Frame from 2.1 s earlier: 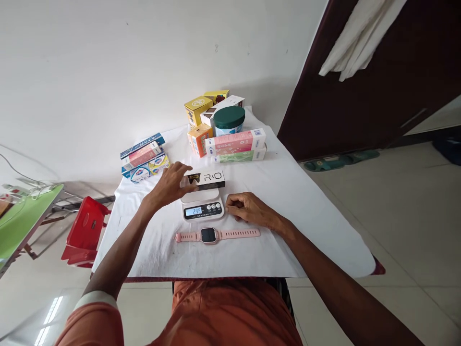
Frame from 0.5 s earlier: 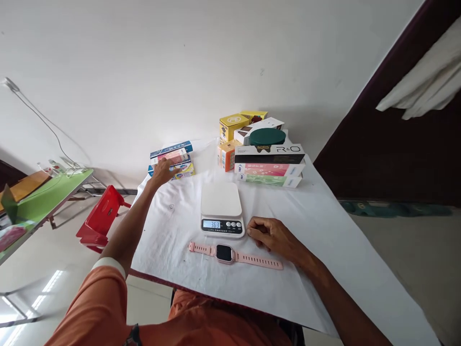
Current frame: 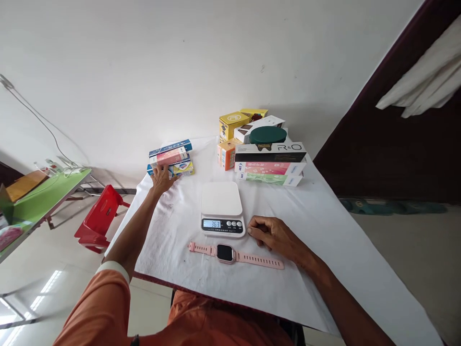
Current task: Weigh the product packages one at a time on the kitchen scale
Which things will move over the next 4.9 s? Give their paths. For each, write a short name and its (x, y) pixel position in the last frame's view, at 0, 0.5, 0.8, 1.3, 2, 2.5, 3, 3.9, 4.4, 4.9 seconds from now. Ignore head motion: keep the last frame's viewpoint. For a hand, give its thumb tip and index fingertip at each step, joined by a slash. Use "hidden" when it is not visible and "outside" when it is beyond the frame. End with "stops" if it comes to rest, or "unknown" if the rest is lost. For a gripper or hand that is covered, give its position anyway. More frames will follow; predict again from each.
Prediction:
white and blue soap box: (164, 174) (174, 172) (172, 173) (228, 199) (223, 198) (213, 152) (233, 138) (230, 141) stops
yellow soap box: (183, 168) (183, 168) (183, 168) (183, 168) (183, 168) (183, 168) (183, 168) (197, 169) (221, 187) (227, 195)
left hand: (178, 176)/(169, 168) (180, 179)/(171, 170) (177, 178)/(169, 170) (230, 210)/(226, 192) (225, 201)/(223, 180) (217, 161)/(209, 153) (232, 146)/(227, 135) (195, 176)/(187, 169) (216, 195)/(207, 180) (214, 185)/(206, 170)

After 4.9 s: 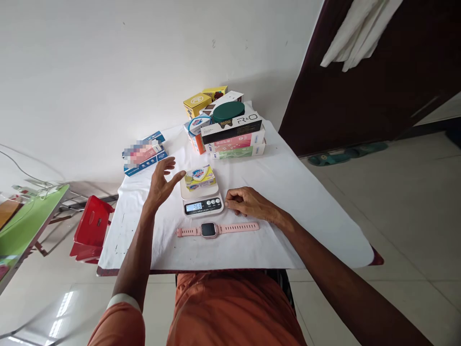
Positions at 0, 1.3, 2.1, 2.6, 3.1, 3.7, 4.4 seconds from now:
yellow soap box: (200, 179) (204, 108) (203, 112) stops
blue toothpaste box: (145, 142) (145, 142) (145, 142) (144, 143) (145, 142) (134, 133) (196, 179)
left hand: (185, 173)/(177, 160) (208, 113)/(198, 109) (153, 156)/(144, 151) (148, 155)/(140, 152) (142, 148)/(136, 147) (130, 147)/(121, 142) (182, 190)/(178, 177)

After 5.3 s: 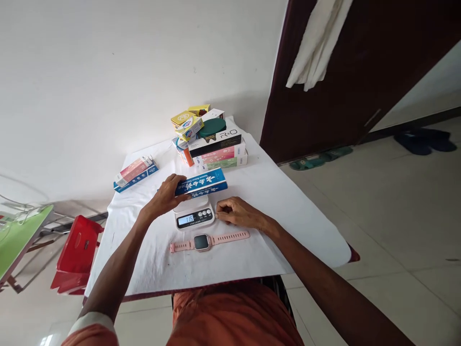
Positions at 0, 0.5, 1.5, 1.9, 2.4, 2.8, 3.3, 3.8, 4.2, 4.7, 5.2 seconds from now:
blue toothpaste box: (200, 184) (258, 179) (247, 181) stops
pink toothpaste box: (134, 170) (134, 170) (135, 170) (129, 167) (185, 188) (185, 190) (185, 190) (216, 174) (240, 168) (236, 171) (236, 171)
left hand: (190, 193)/(189, 181) (244, 184)/(249, 170) (139, 173)/(130, 169) (134, 178)/(124, 173) (183, 200)/(177, 187) (181, 195)/(174, 175) (182, 196)/(175, 175) (213, 184)/(209, 168) (234, 173)/(232, 160) (150, 177)/(145, 167) (139, 185)/(134, 176)

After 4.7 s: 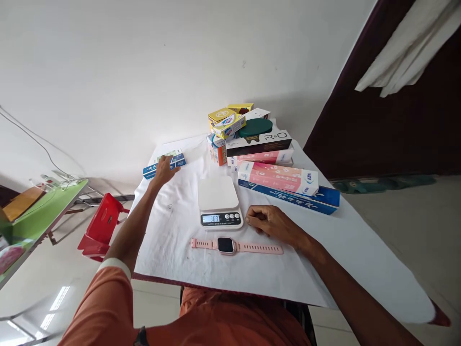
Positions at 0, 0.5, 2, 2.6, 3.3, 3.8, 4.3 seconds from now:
blue toothpaste box: (164, 166) (166, 166) (216, 188) (214, 190) (283, 157) (271, 160) (271, 160)
left hand: (179, 169)/(175, 158) (166, 174)/(162, 165) (198, 181)/(194, 157) (210, 195)/(212, 182) (264, 164)/(263, 146) (172, 168)/(165, 156) unknown

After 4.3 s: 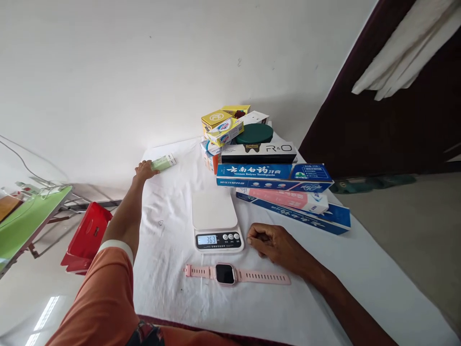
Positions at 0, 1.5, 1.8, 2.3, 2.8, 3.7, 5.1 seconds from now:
blue toothpaste box: (274, 176) (274, 176) (274, 176) (274, 176) (274, 176) (277, 176) (208, 211)
green toothpaste box: hidden (217, 212) (217, 212) (216, 196) (253, 136) stops

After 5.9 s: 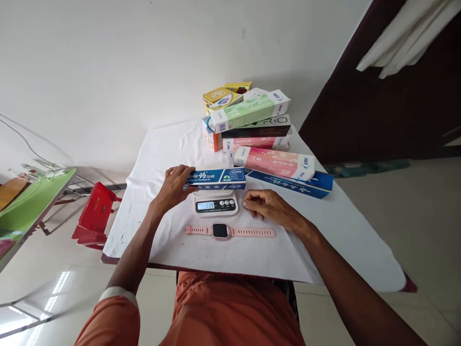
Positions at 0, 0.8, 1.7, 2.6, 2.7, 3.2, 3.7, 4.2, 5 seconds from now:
pink toothpaste box: (274, 162) (274, 162) (277, 160) (216, 178) (213, 178) (213, 177) (213, 177) (181, 156) (161, 140)
blue toothpaste box: (211, 179) (163, 150) (164, 145) stops
left hand: (197, 188)/(198, 171) (158, 158)/(155, 150) (259, 165)/(269, 148) (204, 185)/(207, 169) (203, 186)/(205, 170) (201, 179)/(198, 153) (202, 181)/(199, 153) (177, 166)/(175, 152) (160, 151)/(156, 138)

